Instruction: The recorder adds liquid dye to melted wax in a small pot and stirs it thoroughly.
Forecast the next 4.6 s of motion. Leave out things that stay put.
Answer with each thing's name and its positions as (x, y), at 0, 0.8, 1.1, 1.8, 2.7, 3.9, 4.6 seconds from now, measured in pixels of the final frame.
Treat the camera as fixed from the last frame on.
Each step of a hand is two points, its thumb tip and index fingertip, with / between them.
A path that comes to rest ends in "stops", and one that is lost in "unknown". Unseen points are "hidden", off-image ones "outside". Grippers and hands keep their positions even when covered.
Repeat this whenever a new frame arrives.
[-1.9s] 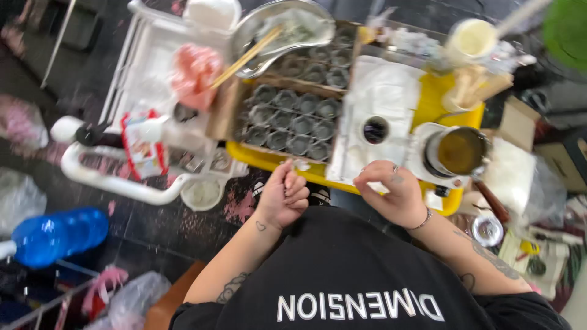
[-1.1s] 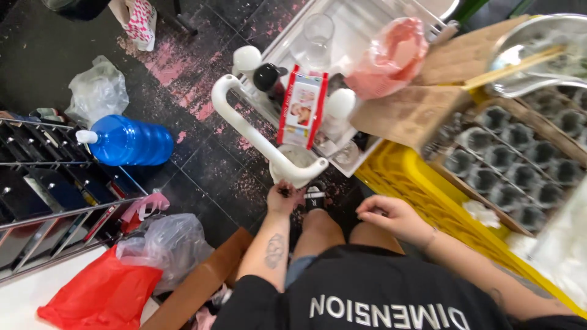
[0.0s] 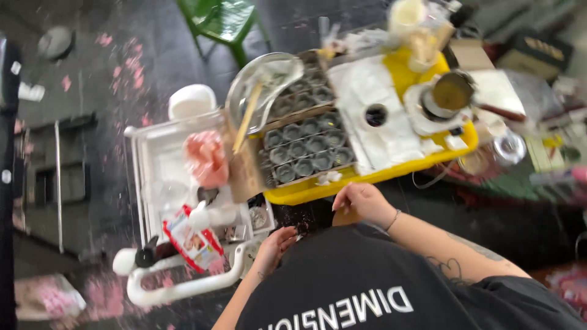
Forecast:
white paper cup of dye bottles: (375, 116) (275, 160) (277, 156) (290, 174) (289, 180) stops
left hand: (280, 230)/(289, 228) (288, 172)/(254, 142) (289, 165)/(246, 135) (299, 187)/(252, 141) (297, 196)/(235, 141) stops
right hand: (348, 185)/(339, 204) (340, 201)/(333, 207) (335, 198)/(329, 201) (300, 181)/(301, 168) (307, 184)/(293, 177) (297, 179)/(293, 166) (299, 169)/(302, 159)

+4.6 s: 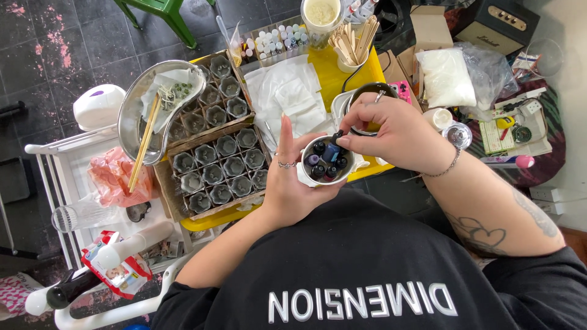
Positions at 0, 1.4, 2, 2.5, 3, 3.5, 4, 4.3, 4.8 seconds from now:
white paper cup of dye bottles: (327, 160) (329, 161) (327, 161) (327, 159) (308, 101) (309, 75) (321, 70) stops
small dye bottle with blue label: hidden hidden (332, 161) (338, 148) (409, 165) (423, 175) (387, 145) (329, 141) (319, 158)
small black bottle cap: hidden hidden hidden (349, 135) (424, 155) (438, 166) (376, 146) (337, 133) hidden
left hand: (341, 181)/(278, 117) (343, 181)/(278, 116) (343, 181)/(281, 116) (342, 179)/(282, 115) (317, 121)/(289, 65) (318, 90)/(300, 51) (315, 98)/(317, 90) (316, 137)/(335, 145) (304, 145)/(316, 157)
right hand: (343, 146)/(344, 135) (354, 140)/(343, 138) (345, 168)/(332, 156) (352, 138)/(350, 127) (432, 153)/(420, 149) (445, 165)/(432, 162) (403, 138)/(400, 131) (343, 138)/(344, 128) (299, 165)/(314, 161)

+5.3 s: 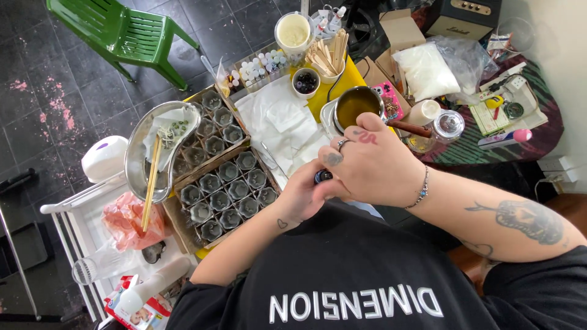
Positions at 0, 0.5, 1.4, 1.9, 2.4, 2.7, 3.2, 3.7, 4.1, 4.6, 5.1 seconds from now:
small dye bottle with blue label: (322, 177) (333, 167) (336, 148) (346, 150) (385, 105) (383, 94) (377, 84) (373, 84) (374, 84) (377, 84) (383, 81)
small black bottle cap: hidden hidden hidden hidden (348, 155) (323, 171) (315, 182) stops
left hand: (322, 160)/(338, 161) (334, 152)/(349, 156) (329, 130)/(342, 162) (330, 131)/(354, 151) (328, 133)/(358, 138) (314, 155)/(327, 155) (303, 166)/(315, 164) (312, 169)/(315, 166) stops
right hand: (323, 193)/(335, 158) (343, 178)/(345, 156) (366, 166)/(365, 157) (361, 162)/(360, 127) (385, 116)/(387, 103) (380, 100)/(385, 91) (366, 96)/(372, 88) (365, 95)/(370, 89) (367, 94)/(371, 88) (370, 92)/(372, 87) (375, 89)/(378, 83)

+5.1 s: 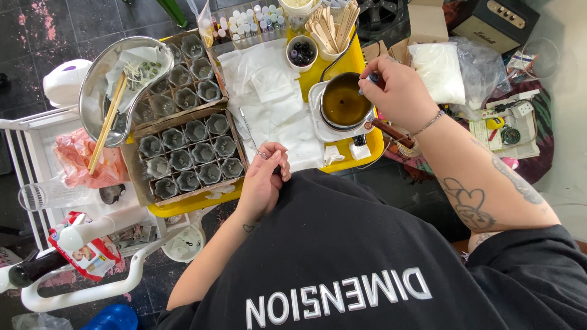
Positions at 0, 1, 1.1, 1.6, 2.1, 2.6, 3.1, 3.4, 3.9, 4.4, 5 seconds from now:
small dye bottle with blue label: (373, 79) (372, 80) (372, 79) (373, 78) (374, 77) (372, 74) (374, 73) (375, 74) (370, 79) (387, 91) (350, 144)
small black bottle cap: (277, 170) (277, 170) (277, 170) (276, 170) (276, 171) (276, 171) (274, 171) (274, 170) (273, 170) (290, 161) (316, 146)
left hand: (277, 153)/(281, 151) (277, 153)/(282, 152) (278, 152)/(282, 151) (277, 154)/(281, 151) (277, 154)/(281, 152) (276, 154)/(279, 153) (275, 153)/(279, 152) (275, 153)/(279, 151) (274, 153)/(278, 151) (274, 151)/(269, 137) (321, 154)/(332, 125)
right hand: (362, 85)/(367, 79) (363, 86)/(366, 82) (362, 86)/(366, 82) (364, 83)/(367, 77) (366, 82)/(369, 77) (362, 81)/(368, 74) (363, 80)/(371, 73) (363, 81)/(368, 75) (378, 70)/(377, 71) (403, 89)/(389, 85) (356, 160)/(362, 137)

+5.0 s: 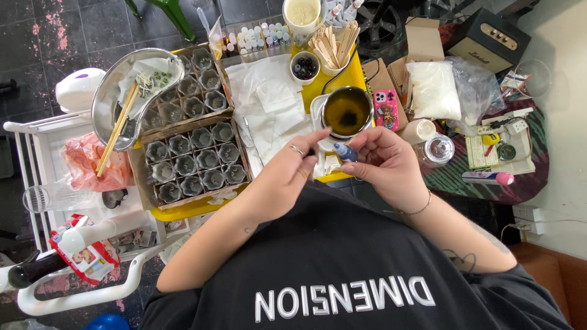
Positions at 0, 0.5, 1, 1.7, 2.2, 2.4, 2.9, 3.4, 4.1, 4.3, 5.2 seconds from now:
small dye bottle with blue label: (344, 152) (324, 164) (319, 165) (286, 177) (284, 183) (276, 171) (284, 184) (303, 150) hidden hidden hidden
small black bottle cap: (311, 153) (306, 164) (308, 167) (272, 179) (271, 184) (265, 174) hidden hidden hidden hidden hidden
left hand: (316, 160)/(327, 133) (310, 173)/(304, 158) (303, 176)/(301, 166) (274, 186)/(270, 183) (269, 191)/(268, 190) (265, 180)/(262, 180) (271, 189)/(274, 189) (286, 154)/(292, 156) (295, 76)/(294, 59) (272, 128)/(264, 121) (250, 169)/(241, 162)
right hand: (350, 167)/(356, 145) (330, 176)/(333, 162) (321, 166)/(322, 156) (291, 184)/(279, 172) (294, 177)/(277, 181) (279, 190)/(279, 160) (285, 174)/(286, 178) (329, 153)/(311, 158) (395, 177)/(381, 175) (392, 177)/(379, 172) (387, 178)/(374, 176)

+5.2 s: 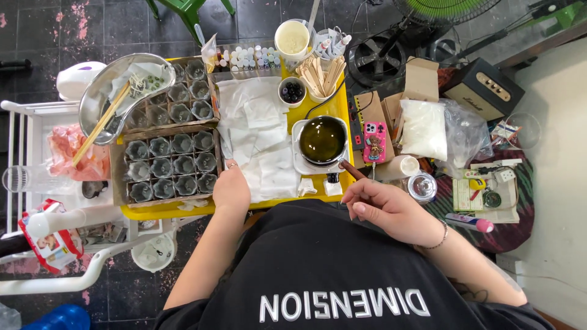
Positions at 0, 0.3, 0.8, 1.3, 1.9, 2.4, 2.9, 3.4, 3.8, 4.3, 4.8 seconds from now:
thin metal stirring rod: (230, 145) (229, 146) (223, 150) (307, 150) (324, 138) (316, 135) (332, 141) (342, 133) (334, 138) (349, 138) (345, 134)
left hand: (236, 176)/(229, 168) (237, 176)/(226, 164) (225, 178)/(219, 165) (308, 172)/(292, 162) (235, 158)/(244, 158) (335, 180)/(342, 184) (364, 167)/(371, 179) (337, 179)/(343, 183) (318, 175)/(327, 181) (305, 166)/(314, 180) (305, 166)/(313, 181)
right hand: (356, 207)/(345, 203) (361, 210)/(351, 205) (365, 205)/(355, 200) (324, 203)/(302, 198) (347, 139)/(342, 138) (330, 139)/(326, 138) (336, 140)/(331, 140) (345, 132)/(340, 130) (336, 136)/(331, 137) (352, 135)/(346, 134) (353, 136)/(348, 134)

